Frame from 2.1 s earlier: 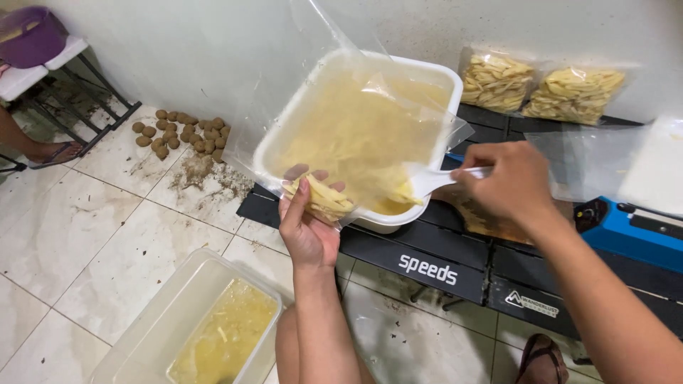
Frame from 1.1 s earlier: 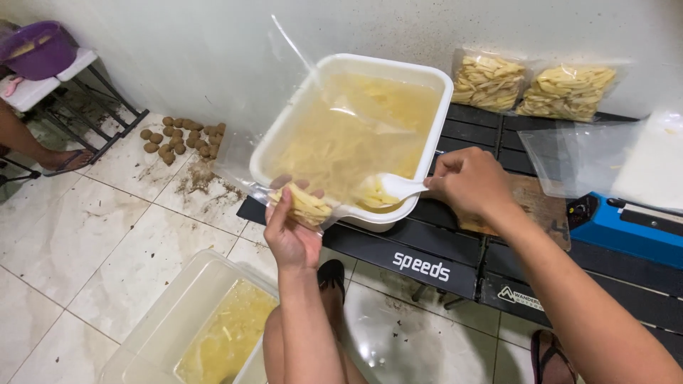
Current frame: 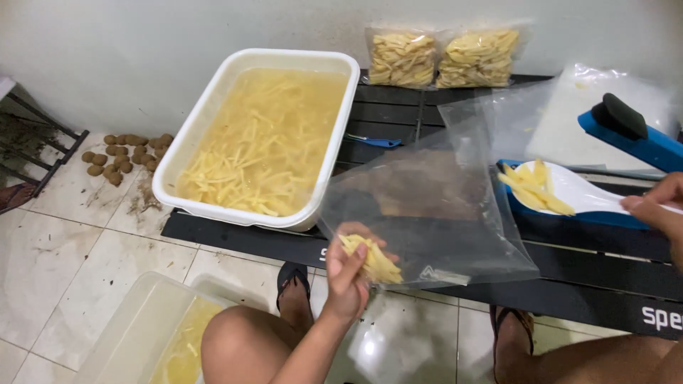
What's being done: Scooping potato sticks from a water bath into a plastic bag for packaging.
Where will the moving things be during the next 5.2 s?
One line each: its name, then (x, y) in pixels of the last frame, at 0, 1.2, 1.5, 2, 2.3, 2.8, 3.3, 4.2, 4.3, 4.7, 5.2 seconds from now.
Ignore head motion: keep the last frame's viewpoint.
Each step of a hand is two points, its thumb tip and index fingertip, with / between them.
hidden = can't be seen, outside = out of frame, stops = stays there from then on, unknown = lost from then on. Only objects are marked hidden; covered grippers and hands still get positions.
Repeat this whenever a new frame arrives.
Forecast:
white plastic rice paddle: (587, 198) (567, 210) (526, 216) (470, 225) (466, 232) (466, 227) (464, 223) (468, 233) (478, 228) (504, 240) (469, 242)
scoop of potato sticks: (534, 189) (511, 204) (480, 215) (423, 226) (413, 234) (411, 231) (410, 232) (411, 242) (412, 242) hidden hidden
left hand: (366, 246)/(364, 235) (379, 240)/(383, 229) (384, 239)/(386, 228) (400, 250)/(390, 225) (395, 247)/(385, 225) (392, 231)/(385, 217) (394, 235)/(386, 215) (395, 235)/(385, 216) (397, 239)/(387, 217) (399, 243)/(391, 221) (390, 242)/(390, 216)
right hand: (613, 199)/(629, 214) (594, 207)/(611, 224) (556, 213)/(576, 229) (510, 223)/(505, 229) (511, 234)/(511, 228) (511, 214)/(506, 216) (511, 204)/(504, 212) (521, 220)/(510, 225) (540, 217)/(527, 217) (582, 233)/(561, 234) (529, 229)/(514, 230)

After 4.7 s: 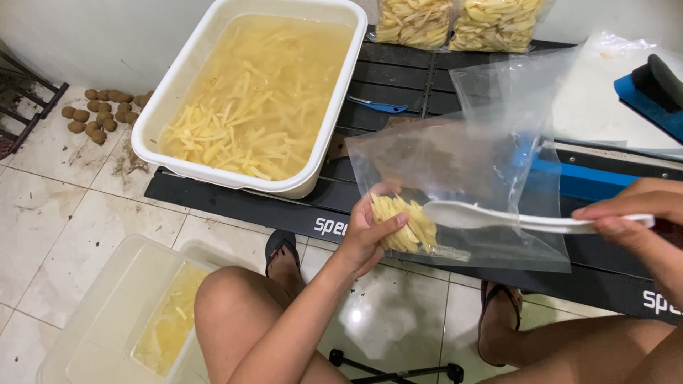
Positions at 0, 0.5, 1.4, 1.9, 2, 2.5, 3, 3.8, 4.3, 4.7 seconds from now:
white plastic rice paddle: (514, 220) (485, 221) (506, 215) (509, 212) (506, 216) (508, 201) (500, 205) (511, 211) (474, 214) (498, 221)
left hand: (404, 218)/(397, 194) (395, 217)/(396, 189) (401, 222)/(405, 203) (381, 226)/(413, 198) (382, 223)/(408, 199) (389, 224)/(407, 200) (387, 224)/(405, 199) (386, 226)/(405, 195) (397, 229)/(409, 198) (400, 222)/(407, 198)
right hand: (603, 216)/(578, 216) (557, 209)/(538, 210) (580, 219)/(561, 216) (591, 202)/(573, 209) (579, 198)/(561, 205) (588, 191)/(569, 194) (574, 193)/(557, 194) (579, 202)/(560, 204) (531, 209)/(518, 212) (563, 211)/(545, 210)

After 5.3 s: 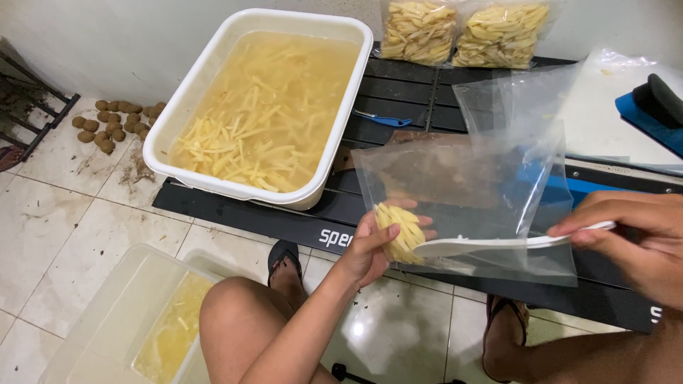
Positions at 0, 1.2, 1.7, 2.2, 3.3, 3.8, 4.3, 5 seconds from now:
clear plastic bag partly filled with potato sticks: (464, 206) (470, 204) (459, 216) (384, 235) (85, 148) (97, 144) (103, 143) (125, 138)
white plastic rice paddle: (502, 243) (508, 238) (536, 180) (568, 114) (244, 147) (273, 92) (286, 110) (295, 133)
left hand: (400, 230)/(414, 207) (394, 240)/(416, 202) (392, 243)/(404, 196) (282, 258)/(317, 214) (26, 236)/(99, 188) (35, 231)/(109, 191) (37, 225)/(109, 188) (73, 212)/(127, 188)
right hand: (564, 230)/(549, 230) (580, 227)/(560, 224) unknown

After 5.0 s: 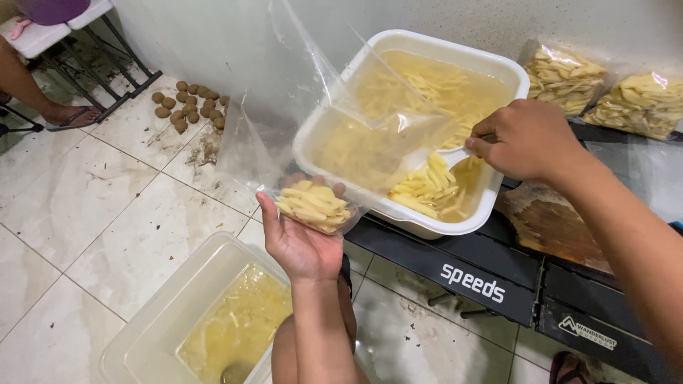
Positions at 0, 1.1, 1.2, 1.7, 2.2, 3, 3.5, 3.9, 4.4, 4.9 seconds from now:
clear plastic bag partly filled with potato sticks: (320, 133) (325, 135) (325, 135) (319, 131) (317, 128) (307, 129) (313, 128) (319, 127) (346, 126) (368, 133)
white plastic rice paddle: (448, 158) (447, 175) (443, 173) (417, 168) (413, 165) (417, 148) (423, 179) (424, 183) (445, 179) (473, 180)
scoop of potato sticks: hidden hidden hidden hidden (379, 179) (384, 158) (390, 190) (390, 191) (407, 187) (433, 186)
left hand: (259, 196)/(302, 182) (262, 196)/(305, 183) (264, 195)/(306, 181) (257, 201)/(299, 183) (255, 200)/(296, 179) (250, 201)/(290, 179) (258, 197)/(296, 180) (264, 195)/(301, 179) (287, 188)/(319, 177) (310, 184)/(341, 173)
right hand: (468, 140)/(477, 145) (487, 165)/(495, 169) (478, 158)/(473, 167) (446, 154)/(446, 164) (436, 152)/(435, 153) (448, 138)/(442, 150) (453, 163)/(450, 166) (454, 169)/(451, 180) (476, 167)/(471, 171) (511, 169)/(503, 168)

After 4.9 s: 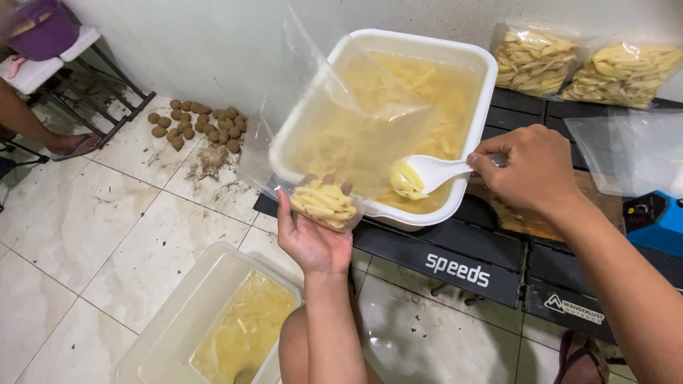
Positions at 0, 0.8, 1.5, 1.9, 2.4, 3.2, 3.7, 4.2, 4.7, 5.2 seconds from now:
clear plastic bag partly filled with potato sticks: (333, 137) (330, 142) (486, 229) (573, 266) (577, 251) (615, 259) (631, 249) (610, 236) (588, 228) (588, 230)
white plastic rice paddle: (444, 171) (470, 174) (652, 220) outside outside outside outside outside (681, 263) outside
scoop of potato sticks: (407, 180) (426, 180) (595, 208) (629, 222) outside (609, 271) (592, 261) (584, 270) (569, 266) (558, 265)
left hand: (281, 191)/(312, 177) (282, 196)/(313, 175) (399, 230)/(435, 231) (476, 255)/(511, 267) (486, 248)/(515, 255) (530, 265)/(546, 267) (570, 295)/(557, 251) (557, 280)/(543, 243) (544, 274)/(531, 241) (542, 268)/(530, 238)
right hand: (477, 157)/(472, 156) (506, 161)/(499, 179) outside outside outside outside outside outside outside outside

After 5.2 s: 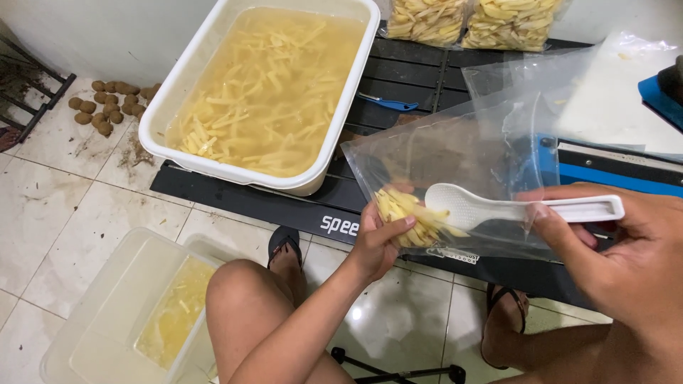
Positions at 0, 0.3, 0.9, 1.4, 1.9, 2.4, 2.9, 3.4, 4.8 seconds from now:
white plastic rice paddle: (510, 209) (510, 205) (503, 194) (519, 206) (538, 214) (538, 208) (545, 205) (548, 208) (533, 210)
left hand: (412, 220)/(409, 193) (409, 217)/(407, 188) (410, 215)/(408, 188) (409, 214)/(405, 187) (411, 212)/(405, 189) (415, 216)/(408, 191) (414, 217)/(409, 193) (414, 217)/(409, 192) (425, 230)/(420, 188)
right hand: (535, 199)/(527, 194) (532, 203)/(531, 195) (536, 194)/(526, 196) (546, 202)/(538, 199) (572, 215)/(557, 211) (583, 210)/(563, 199) (586, 200)/(567, 194) (589, 209)/(570, 203) (564, 200)/(552, 197)

